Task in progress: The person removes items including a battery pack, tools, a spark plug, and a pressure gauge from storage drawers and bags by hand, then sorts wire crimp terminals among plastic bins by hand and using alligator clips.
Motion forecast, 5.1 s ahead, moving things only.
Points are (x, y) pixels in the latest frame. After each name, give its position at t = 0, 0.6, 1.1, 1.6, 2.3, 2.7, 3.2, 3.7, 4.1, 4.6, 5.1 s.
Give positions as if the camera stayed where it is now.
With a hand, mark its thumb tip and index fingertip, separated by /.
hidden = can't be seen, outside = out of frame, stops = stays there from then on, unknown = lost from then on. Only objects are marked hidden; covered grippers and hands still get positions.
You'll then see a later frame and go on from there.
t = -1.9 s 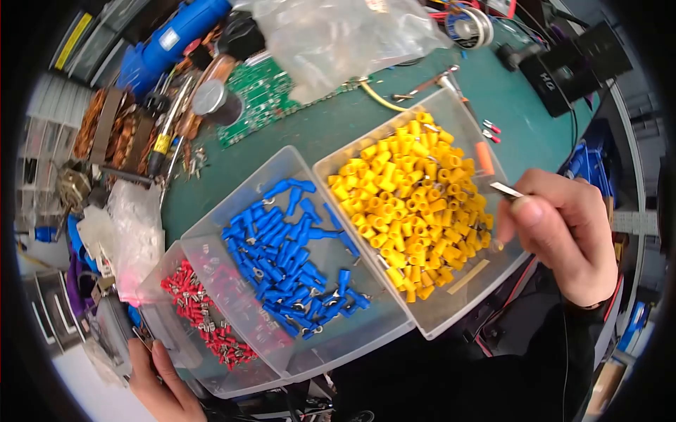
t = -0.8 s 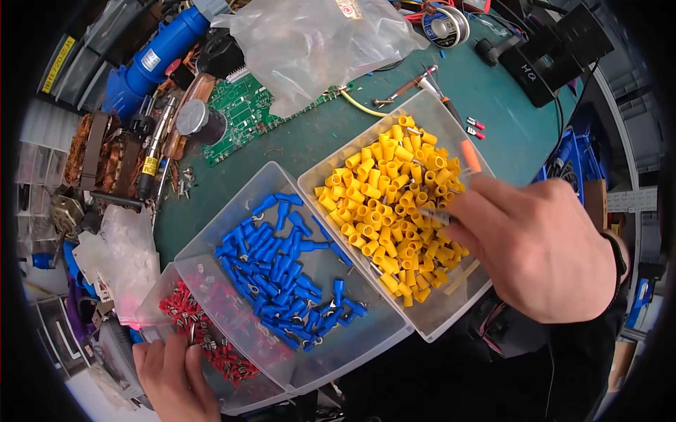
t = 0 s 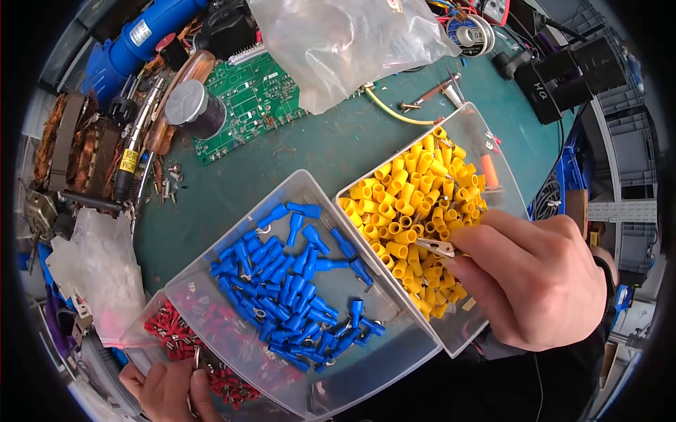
metal alligator clip with yellow sleeve: (437, 247) (430, 257) (423, 248) (430, 241) (449, 269) (443, 257) (447, 253) (442, 253) (449, 256) stops
metal alligator clip with yellow sleeve: (198, 359) (209, 367) (216, 397) (205, 354) (202, 363) (206, 353) (190, 355) (186, 403) (210, 406) (174, 398) (195, 408)
left hand: (197, 373)/(204, 374) (212, 375)/(207, 372) (231, 374)/(231, 377) (210, 369)/(199, 366) (199, 374)/(195, 385) (210, 370)/(192, 382) (190, 371)/(184, 373) (177, 417)/(216, 400) (190, 417)/(215, 408) (147, 410)/outside outside/(223, 411)
right hand: (469, 271)/(468, 252) (463, 276)/(461, 259) (442, 269)/(443, 248) (459, 273)/(465, 248) (458, 272)/(460, 263) (453, 264)/(454, 254) (453, 257)/(458, 249) (460, 258)/(463, 250) (469, 259)/(472, 253) stops

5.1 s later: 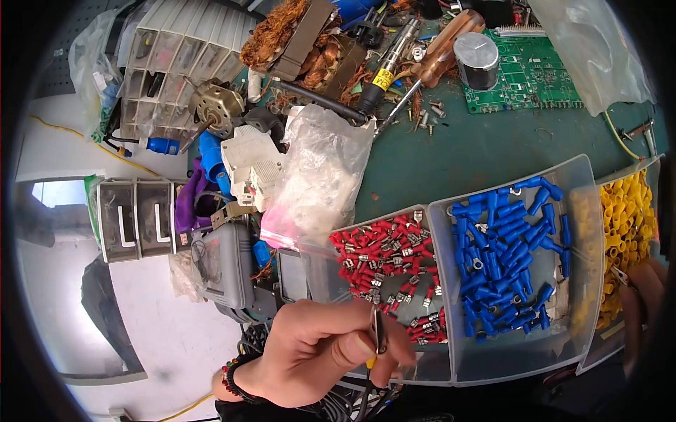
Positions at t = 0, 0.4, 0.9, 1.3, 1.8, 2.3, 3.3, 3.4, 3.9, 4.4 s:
metal alligator clip with yellow sleeve: (620, 276) (620, 277) (621, 279) (620, 283) (622, 282) (629, 254) (621, 262) (622, 261) (623, 259) (630, 267)
metal alligator clip with yellow sleeve: (378, 332) (374, 315) (408, 325) (387, 341) (396, 339) (376, 340) hidden hidden hidden hidden
left hand: (368, 355)/(400, 344) (391, 349)/(407, 327) (387, 347)/(406, 326) (396, 343)/(394, 342) (409, 346)/(407, 341) (381, 336)/(398, 343) (407, 336)/(416, 340) (409, 337)/(415, 343) (408, 334)/(414, 338) (407, 338)/(419, 335)
right hand: (631, 286)/(632, 284) (631, 287)/(633, 283) (631, 288)/(633, 284) (627, 292)/(631, 286) (627, 307)/(639, 277) (631, 282)/(646, 257) (630, 310)/(641, 278) (630, 309)/(642, 278) (633, 302)/(643, 278) (634, 299)/(646, 278)

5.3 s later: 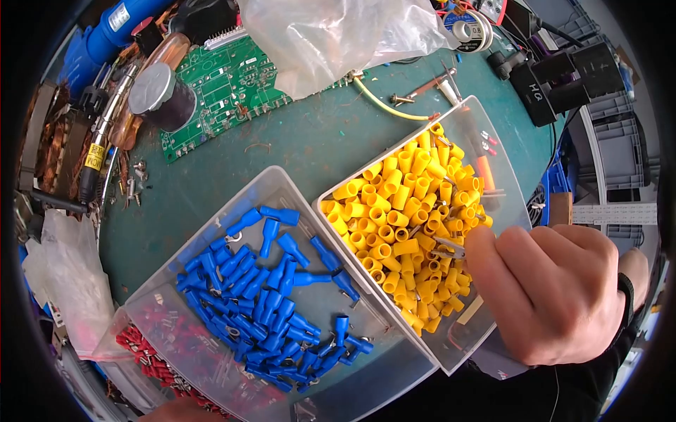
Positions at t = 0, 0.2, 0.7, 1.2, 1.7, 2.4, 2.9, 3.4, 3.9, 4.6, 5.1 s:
metal alligator clip with yellow sleeve: (451, 248) (450, 243) (443, 243) (455, 251) (500, 284) (436, 323) (468, 295) (489, 256) (483, 271) (482, 264) (480, 263)
metal alligator clip with yellow sleeve: hidden hidden hidden hidden hidden outside outside outside outside (169, 368) (170, 366)
yellow pin crimp terminal: (426, 242) (426, 242) (426, 242) (431, 245) (465, 282) (313, 308) stops
left hand: outside/(228, 420) outside/(228, 420) outside outside/(227, 419) outside outside outside unknown
right hand: (496, 277)/(488, 238) (491, 275)/(486, 233) (500, 267)/(492, 241) (494, 265)/(489, 240) (510, 302)/(505, 268) (441, 350)/(449, 306) (471, 312)/(470, 294) (505, 273)/(503, 256) (479, 282)/(474, 260) (481, 270)/(473, 246) (482, 270)/(472, 244)

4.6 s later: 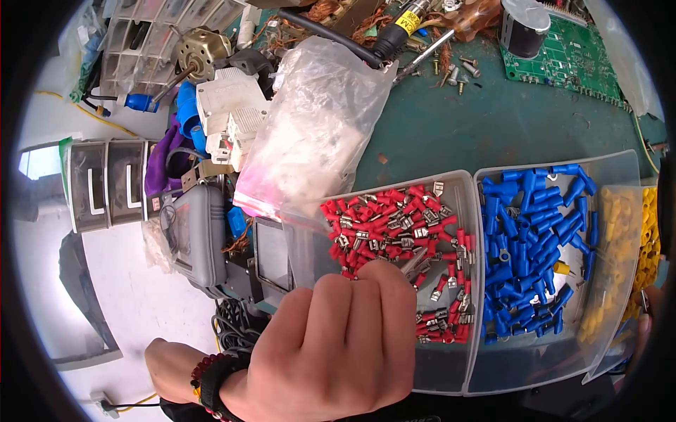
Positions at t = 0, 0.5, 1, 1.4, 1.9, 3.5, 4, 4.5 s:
metal alligator clip with yellow sleeve: (645, 302) (646, 303) (646, 302) (643, 300) (639, 298) (603, 305) (599, 304) (593, 306)
metal alligator clip with yellow sleeve: (414, 264) (417, 261) (426, 253) (431, 247) (393, 303) (484, 294) (520, 310) (527, 305)
red spade crimp terminal: hidden hidden hidden hidden (404, 279) (433, 250) (479, 268) (493, 274)
left hand: (388, 276)/(367, 270) (384, 276)/(371, 273) (406, 269)/(386, 257) (404, 267)/(392, 252) (393, 325)/(367, 304) (503, 333)/(467, 361) (512, 327)/(488, 367) (529, 340)/(494, 355)

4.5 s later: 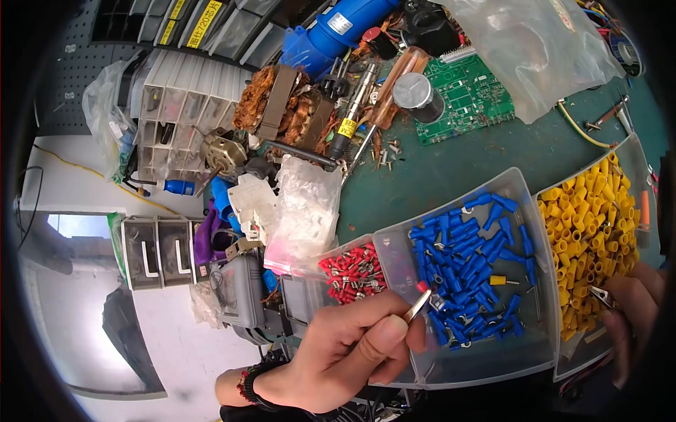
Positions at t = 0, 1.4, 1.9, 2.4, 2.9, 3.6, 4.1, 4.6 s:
metal alligator clip with yellow sleeve: (603, 298) (599, 312) (633, 326) (565, 410) outside stops
metal alligator clip with yellow sleeve: (416, 307) (373, 342) (359, 360) (436, 412) hidden hidden hidden outside
red spade crimp terminal: (428, 292) (445, 282) (445, 282) (445, 282) (445, 282) (436, 275) (426, 269) hidden
left hand: (399, 325)/(411, 344) (404, 359)/(399, 332) (355, 376)/(353, 370) (361, 415)/(347, 402) (382, 396)/(378, 389) (426, 299)/(431, 290) (398, 305)/(384, 310) (329, 366)/(323, 345)
right hand: (612, 313)/(618, 289) (606, 312)/(615, 284) (584, 365)/(608, 338) outside (505, 356)/(492, 337) (519, 314)/(514, 297) (539, 330)/(536, 305) unknown

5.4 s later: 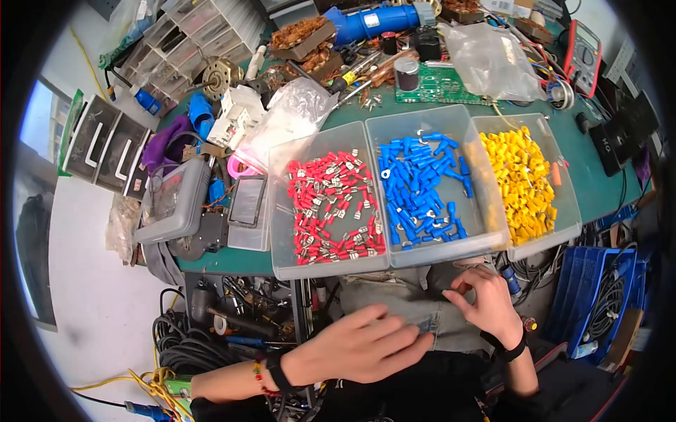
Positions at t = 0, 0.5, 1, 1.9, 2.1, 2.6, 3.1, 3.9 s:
left hand: (400, 343)/(422, 332) (404, 314)/(410, 307) (403, 312)/(405, 303) (431, 306)/(433, 301) (428, 305)/(429, 301) (435, 305)/(433, 294) (369, 263)/(345, 277) (366, 259)/(346, 271)
right hand: (451, 291)/(461, 289) (441, 254)/(445, 253) (485, 269)/(483, 271) (483, 254)/(485, 273) (483, 258)/(485, 276) (484, 266)/(484, 270) (491, 247)/(487, 276) (491, 258)/(486, 280)

